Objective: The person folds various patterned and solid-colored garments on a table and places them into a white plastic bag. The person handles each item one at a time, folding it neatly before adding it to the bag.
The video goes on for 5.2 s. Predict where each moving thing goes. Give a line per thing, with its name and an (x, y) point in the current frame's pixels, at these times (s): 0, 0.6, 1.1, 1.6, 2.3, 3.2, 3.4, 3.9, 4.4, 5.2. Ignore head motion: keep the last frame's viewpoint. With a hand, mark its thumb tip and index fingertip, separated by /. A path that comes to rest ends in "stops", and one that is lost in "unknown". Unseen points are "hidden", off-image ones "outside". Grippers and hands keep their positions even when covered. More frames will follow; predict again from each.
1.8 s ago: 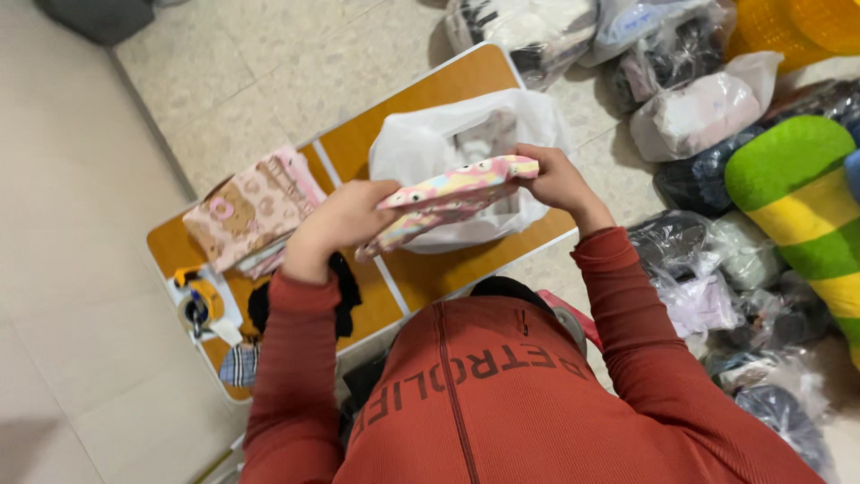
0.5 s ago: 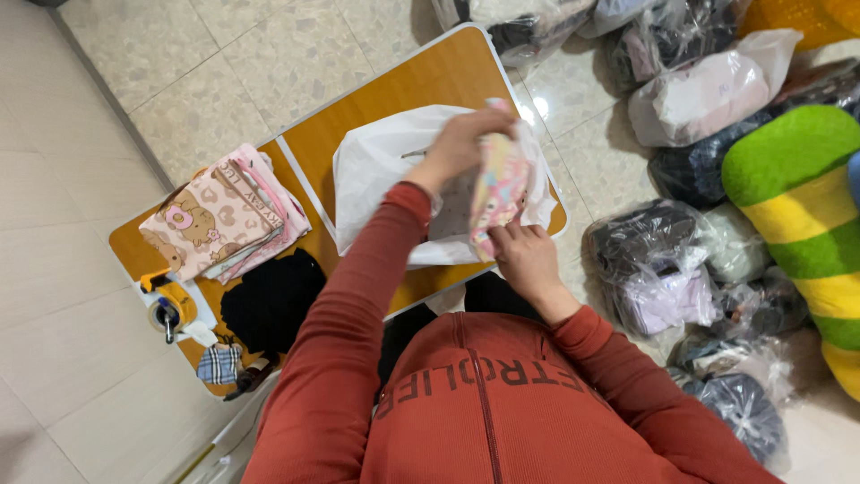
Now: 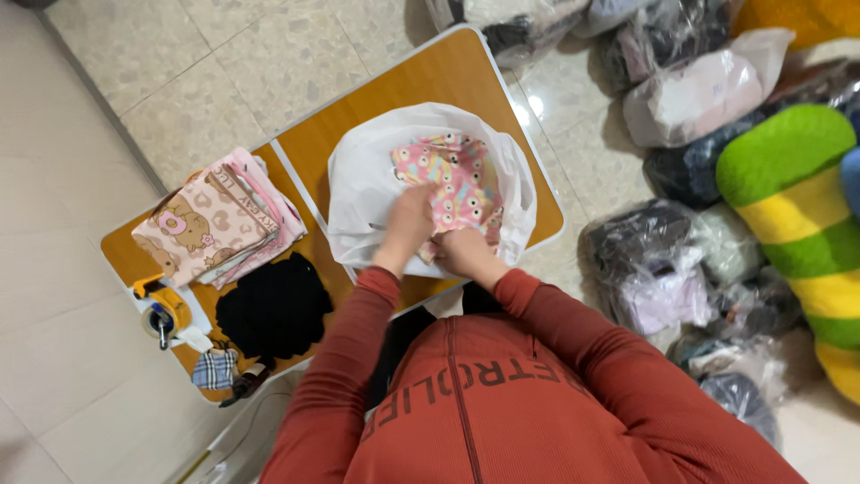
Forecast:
pink pastel cloth with cartoon eyes: (453, 186) (446, 194) (447, 200) (465, 202) (457, 205) (454, 224) (457, 219) (450, 218) (450, 212) (450, 209)
white plastic bag: (430, 191) (430, 191) (430, 191) (430, 191) (430, 191) (424, 221) (425, 212) (423, 205) stops
left hand: (425, 203)/(437, 185) (458, 266)/(454, 226) (461, 263)/(458, 228) (440, 255)/(424, 221) (399, 235)/(383, 231) (325, 215)/(318, 222) (325, 216)/(321, 222) (444, 261)/(448, 242) (433, 265)/(438, 235) (412, 264)/(402, 224)
right hand: (436, 259)/(440, 245) (459, 165)/(460, 138) (468, 168)/(473, 154) (423, 197)/(420, 160) (428, 260)/(423, 206) (411, 213)/(412, 172) (423, 208)/(425, 169) (447, 178)/(448, 167) (436, 168)/(431, 158) (438, 252)/(446, 197)

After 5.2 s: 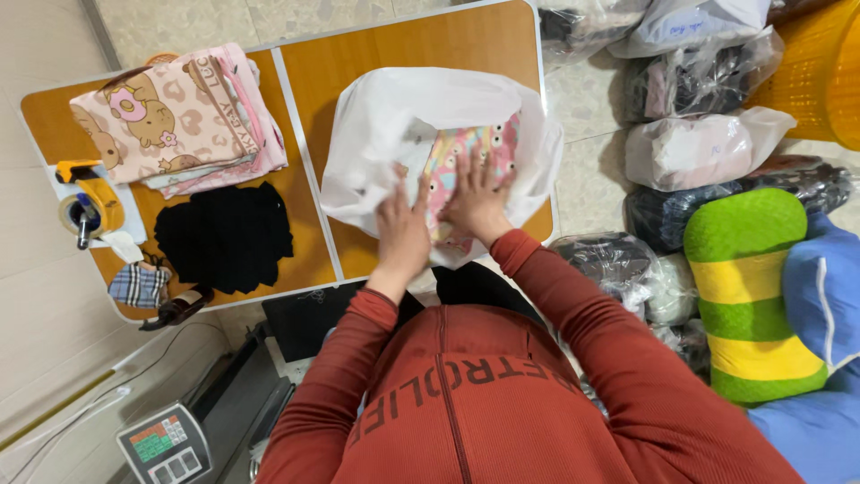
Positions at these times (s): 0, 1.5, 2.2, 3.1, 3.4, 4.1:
pink pastel cloth with cartoon eyes: (468, 175) (467, 178) (483, 180) (500, 162) (489, 155) (499, 158)
white plastic bag: (441, 161) (441, 161) (444, 162) (467, 131) (467, 129) (465, 144)
left hand: (421, 223)/(422, 177) (438, 169)/(425, 145) (402, 179)/(394, 146) (541, 186)/(559, 133) (526, 187)/(542, 145) (475, 145)/(476, 125)
right hand: (443, 216)/(466, 161) (448, 217)/(464, 141) (540, 213)/(556, 214) (585, 169)/(617, 140) (598, 169)/(617, 132) (563, 183)/(613, 140)

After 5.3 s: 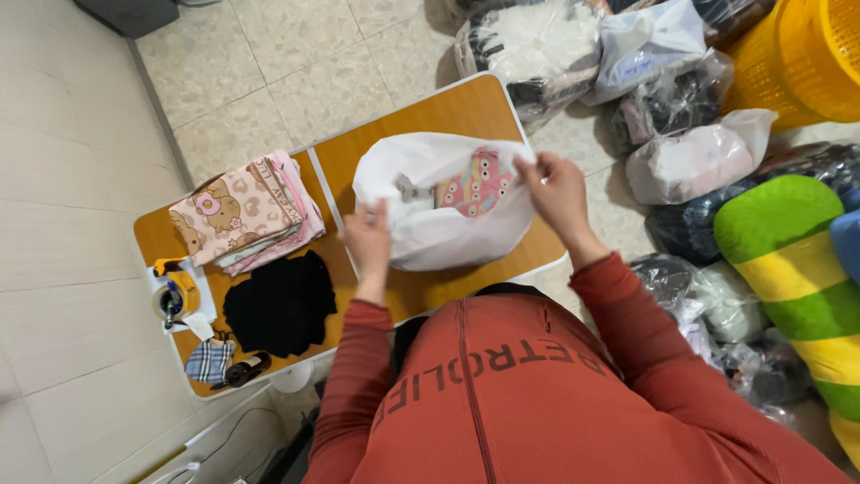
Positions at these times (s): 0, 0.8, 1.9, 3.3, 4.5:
pink pastel cloth with cartoon eyes: (476, 186) (476, 186) (430, 175) (455, 201) (455, 201)
white plastic bag: (443, 199) (428, 204) (431, 200) (478, 209) (478, 209)
bunch of black garments: (279, 304) (279, 304) (279, 304) (279, 304) (288, 323)
left hand: (383, 203)/(375, 208) (350, 225)/(339, 220) (386, 221)/(346, 191) (318, 359)/(287, 349) (218, 339)/(219, 333)
right hand: (519, 165)/(528, 176) (495, 171)/(520, 124) (424, 173)/(425, 146) (331, 382)/(307, 345) (266, 350)/(250, 323)

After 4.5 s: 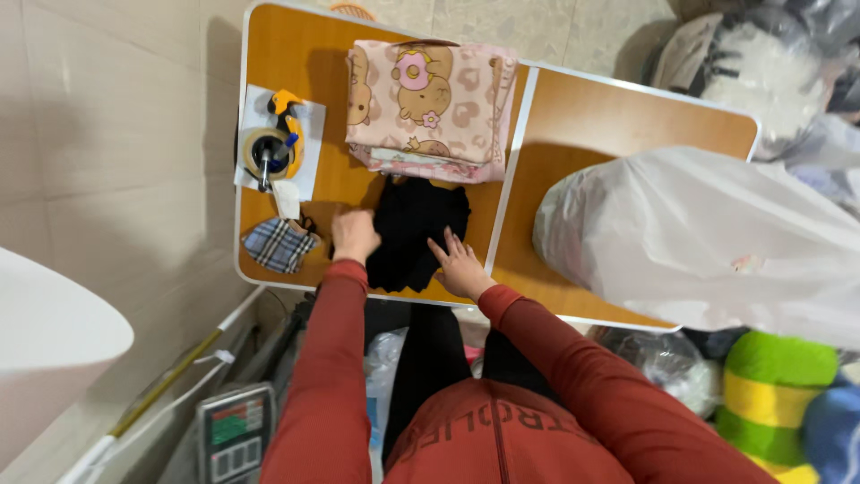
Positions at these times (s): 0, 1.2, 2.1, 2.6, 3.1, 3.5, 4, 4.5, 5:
white plastic bag: (705, 242) (705, 242) (696, 231) (705, 234) (716, 243) (745, 244) (799, 282) (858, 299) (784, 268)
bunch of black garments: (414, 233) (813, 364) outside (810, 368) (707, 244) (769, 243) (749, 261) (719, 254) (816, 276)
left hand: (369, 230)/(371, 223) (844, 414)/outside outside (786, 383)/(805, 341) (701, 210)/(698, 193) (710, 233)/(758, 188) (715, 273)/(701, 268) (764, 317)/(740, 316) (802, 317)/(812, 311)
right hand: (436, 277)/(429, 237) outside outside outside outside outside (677, 281)/(695, 234) (630, 274)/(649, 230) (761, 269)/(790, 235)

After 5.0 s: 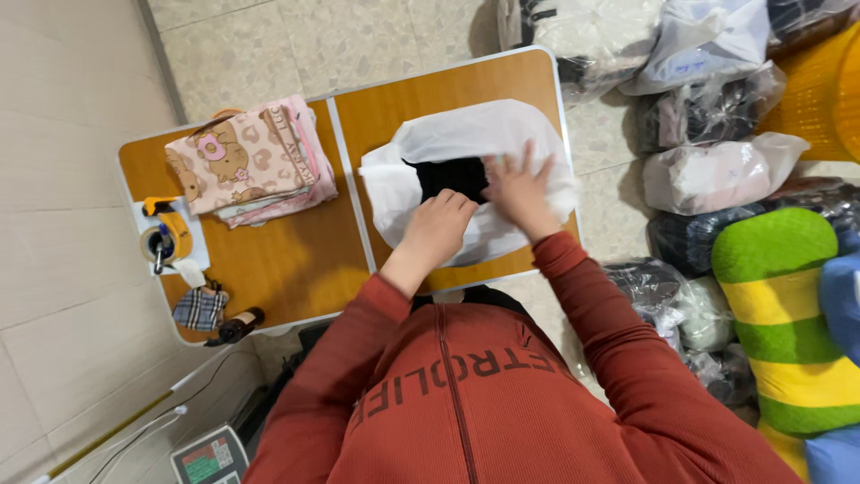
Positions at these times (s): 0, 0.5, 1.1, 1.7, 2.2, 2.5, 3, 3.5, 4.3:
bunch of black garments: (450, 180) (441, 181) (427, 171) (437, 202) stops
left hand: (461, 218)/(469, 209) (477, 202)/(483, 188) (468, 186)/(475, 163) (467, 266)/(453, 271) (462, 315)/(459, 292) (432, 302)/(417, 262) (444, 320)/(396, 283) (417, 290)/(381, 246) (266, 251)/(249, 225)
right hand: (488, 188)/(491, 150) (514, 186)/(513, 144) (522, 137)/(511, 112) (521, 267)/(501, 267) (495, 278)/(469, 264) (457, 287)/(443, 257) (460, 310)/(444, 283) (410, 304)/(402, 266) (289, 294)/(267, 258)

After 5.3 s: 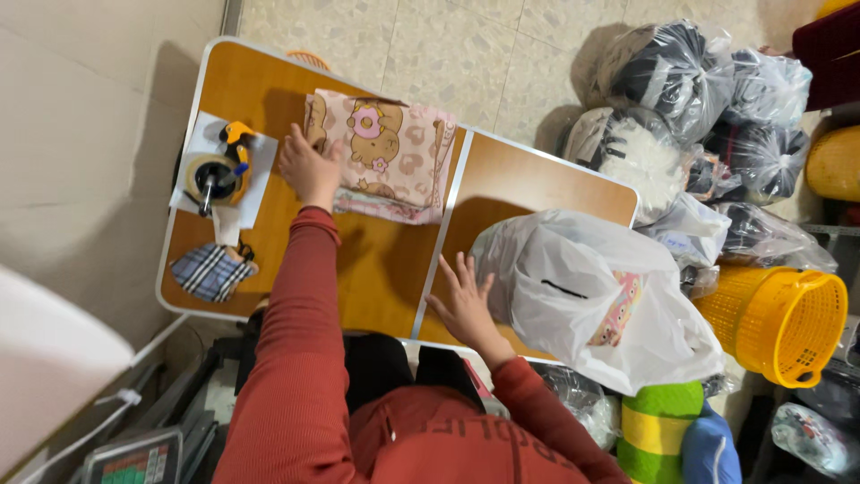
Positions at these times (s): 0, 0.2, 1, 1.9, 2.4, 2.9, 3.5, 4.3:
pink bear-print cloth: (376, 148) (373, 148) (373, 174) (396, 318) (390, 340) (381, 335) (505, 338) (686, 337)
stack of folded pastel patterned cloths: (382, 167) (379, 167) (376, 175) (394, 311) (408, 305) stops
left hand: (339, 142)/(291, 123) (336, 135)/(291, 123) (343, 168)/(322, 159) (371, 313)/(371, 265) (356, 344)/(360, 332) (348, 330)/(343, 318) (479, 327)/(478, 317) (763, 355)/(794, 351)
right hand: (429, 300)/(445, 259) (416, 240)/(440, 208) (408, 176)/(427, 172) (424, 313)/(428, 276) (431, 339)/(427, 330) (431, 338)/(431, 333) (573, 369)/(577, 351) (688, 354)/(693, 330)

